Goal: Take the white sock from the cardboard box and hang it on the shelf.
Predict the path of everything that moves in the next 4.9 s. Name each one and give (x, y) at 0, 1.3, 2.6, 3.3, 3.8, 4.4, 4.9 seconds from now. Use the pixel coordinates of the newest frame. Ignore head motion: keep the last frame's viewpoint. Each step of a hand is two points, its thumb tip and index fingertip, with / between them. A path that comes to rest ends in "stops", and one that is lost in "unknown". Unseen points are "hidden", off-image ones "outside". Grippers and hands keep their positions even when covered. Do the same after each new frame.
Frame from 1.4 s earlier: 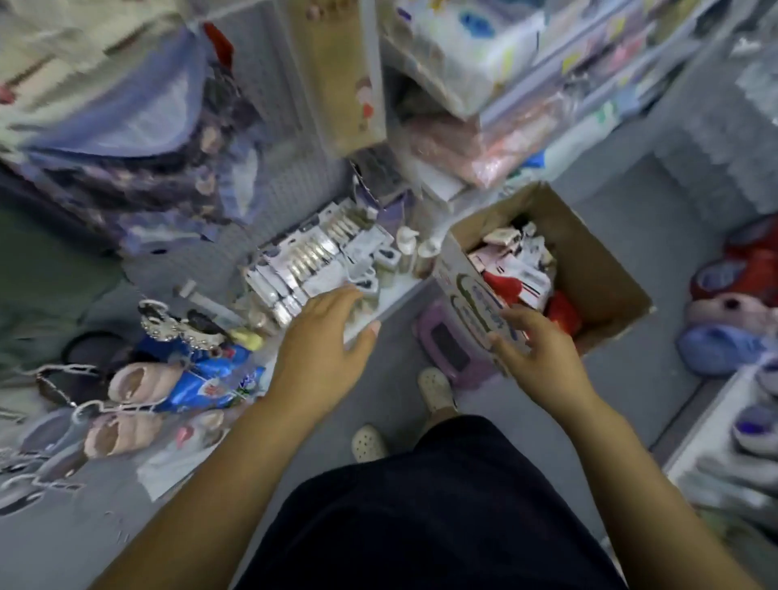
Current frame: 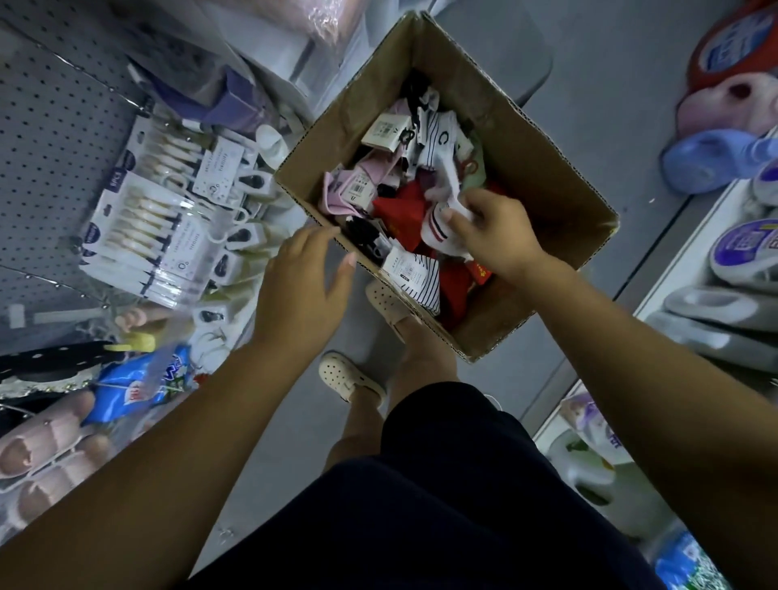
white sock with red and black stripe: (445, 213) (293, 258) outside outside hidden hidden hidden
white sock with thin black stripes: (411, 277) (415, 268) outside hidden hidden hidden hidden
left hand: (351, 257)/(337, 235) (260, 303)/(254, 284) unknown
right hand: (445, 213)/(463, 225) (407, 238)/(408, 249) unknown

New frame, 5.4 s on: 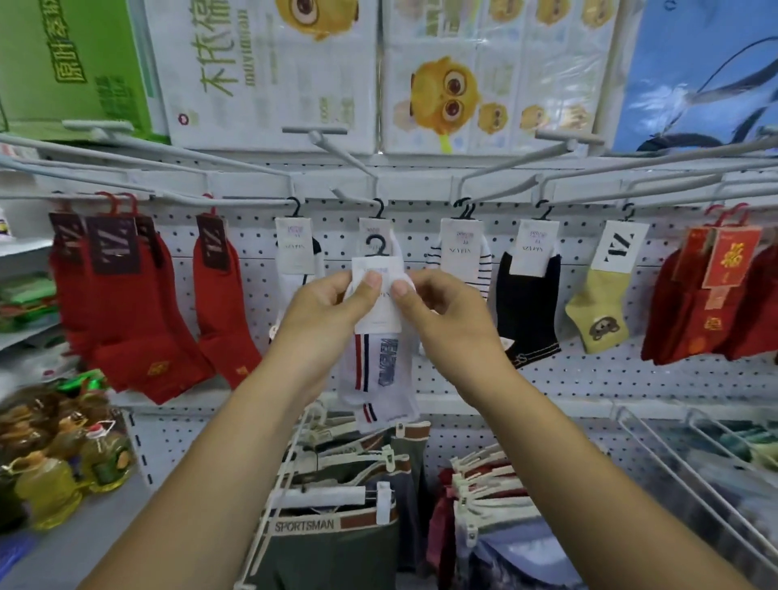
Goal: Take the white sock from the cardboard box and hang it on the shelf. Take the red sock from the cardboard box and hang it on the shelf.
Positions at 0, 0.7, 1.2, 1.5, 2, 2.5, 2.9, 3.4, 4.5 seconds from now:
white sock with red and black stripe: (379, 347) (403, 303) (383, 304) (383, 305) (383, 305) hidden hidden hidden hidden
left hand: (377, 271)/(390, 282) (369, 214)/(356, 191) (362, 208)/(363, 199) (351, 272)/(351, 261) (417, 570)/(415, 523) outside unknown
right hand: (398, 282)/(393, 286) (402, 224)/(400, 233) (394, 254)/(398, 248) (405, 328)/(420, 291) outside outside unknown

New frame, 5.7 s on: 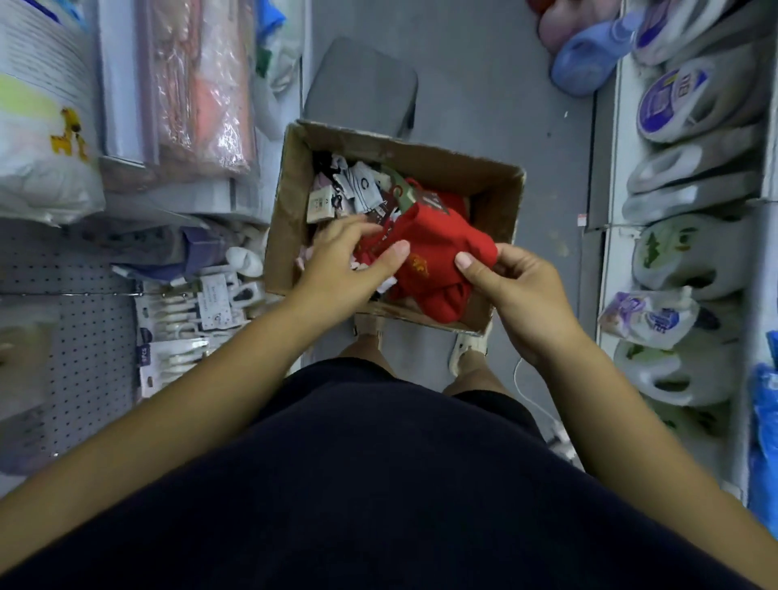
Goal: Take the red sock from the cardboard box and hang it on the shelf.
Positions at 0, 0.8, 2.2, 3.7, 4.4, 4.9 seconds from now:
red sock with small gold lettering: (438, 258) (536, 425) outside outside hidden hidden
red sock with gold diamond emblem: (425, 265) (534, 481) outside outside hidden hidden
left hand: (410, 244)/(387, 235) (547, 438)/(513, 398) outside outside unknown
right hand: (460, 260)/(459, 253) (576, 391)/(528, 377) unknown

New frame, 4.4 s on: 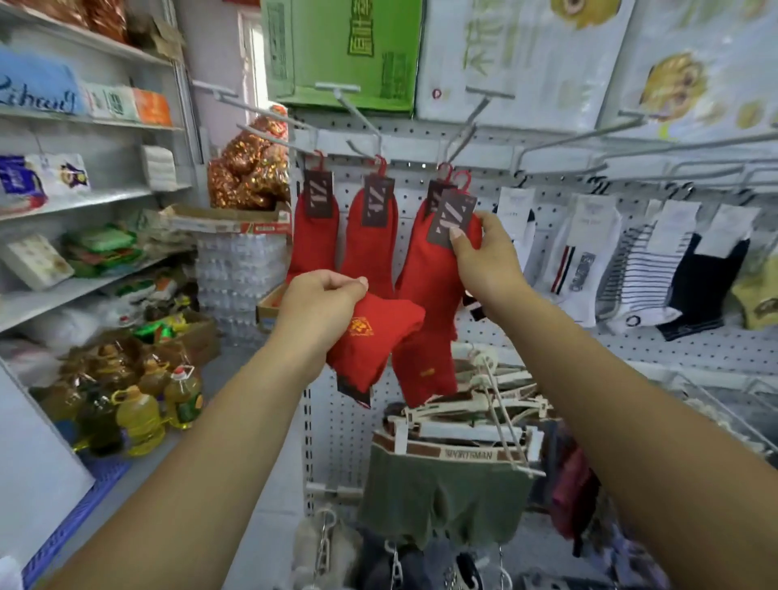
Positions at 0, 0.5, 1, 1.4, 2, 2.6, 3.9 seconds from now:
red sock with small gold lettering: (432, 292) (433, 280) (433, 263) stops
red sock with gold diamond emblem: (368, 338) (372, 294) (423, 307) (459, 361) (423, 402) (427, 436) (388, 320)
left hand: (365, 277)/(367, 289) (349, 228)/(346, 238) (394, 269)/(395, 265) (434, 325)/(439, 331) (413, 365)/(423, 371) (367, 389)/(371, 448) (370, 211)/(346, 204)
right hand: (456, 225)/(458, 216) (447, 218)/(449, 212) (441, 302)/(445, 323) (490, 330)/(494, 351) (507, 384)/(493, 397) (476, 469)/(470, 452) (407, 241)/(411, 191)

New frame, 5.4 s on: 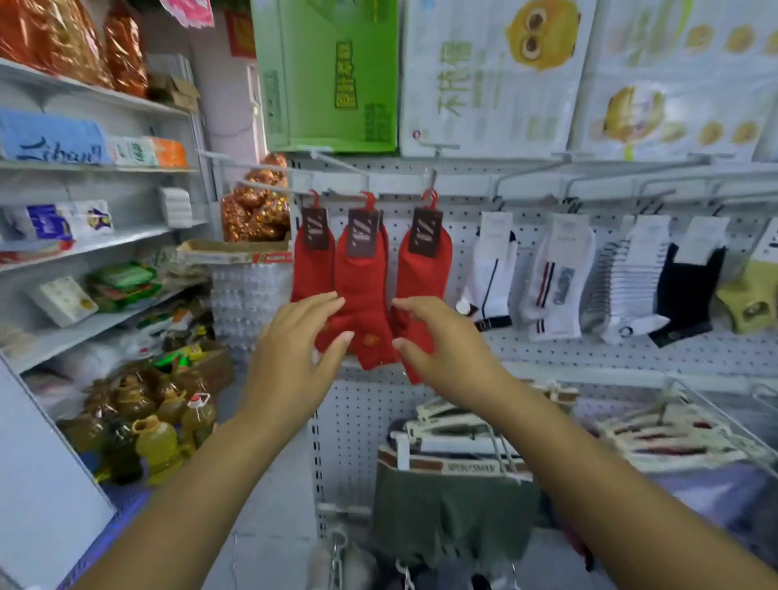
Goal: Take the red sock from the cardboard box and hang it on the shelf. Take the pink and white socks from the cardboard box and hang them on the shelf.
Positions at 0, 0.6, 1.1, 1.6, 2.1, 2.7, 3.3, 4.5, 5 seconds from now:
left hand: (349, 334)/(343, 300) outside outside outside outside outside outside outside outside
right hand: (396, 339)/(394, 299) outside unknown

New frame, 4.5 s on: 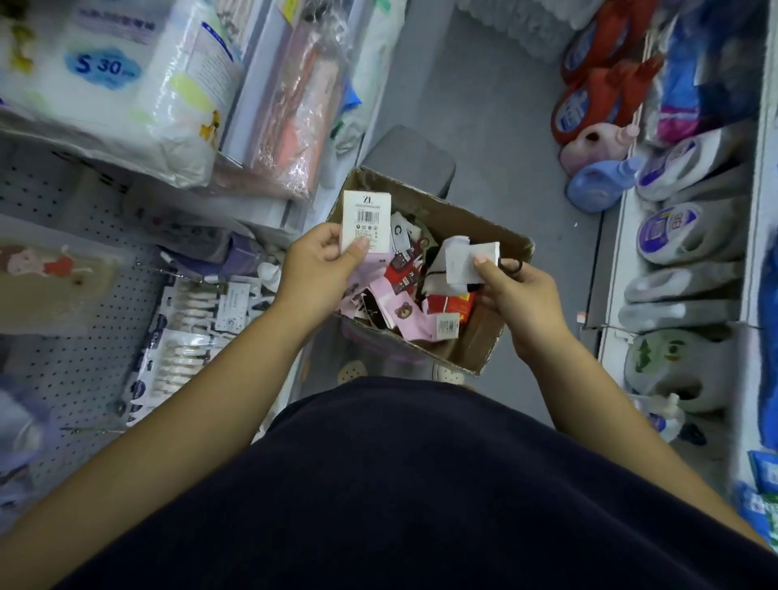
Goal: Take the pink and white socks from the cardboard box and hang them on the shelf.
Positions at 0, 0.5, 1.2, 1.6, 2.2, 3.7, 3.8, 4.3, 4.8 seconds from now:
pink bear sock: (366, 249) (430, 279) outside outside outside hidden hidden hidden hidden
white sock with black heel and cuff: (459, 265) (517, 288) outside outside outside hidden hidden hidden hidden
left hand: (363, 240)/(364, 233) (425, 271)/(431, 253) (289, 562)/(287, 527) outside outside unknown
right hand: (480, 256)/(477, 265) (512, 245)/(492, 237) (279, 555)/(284, 513) outside outside unknown

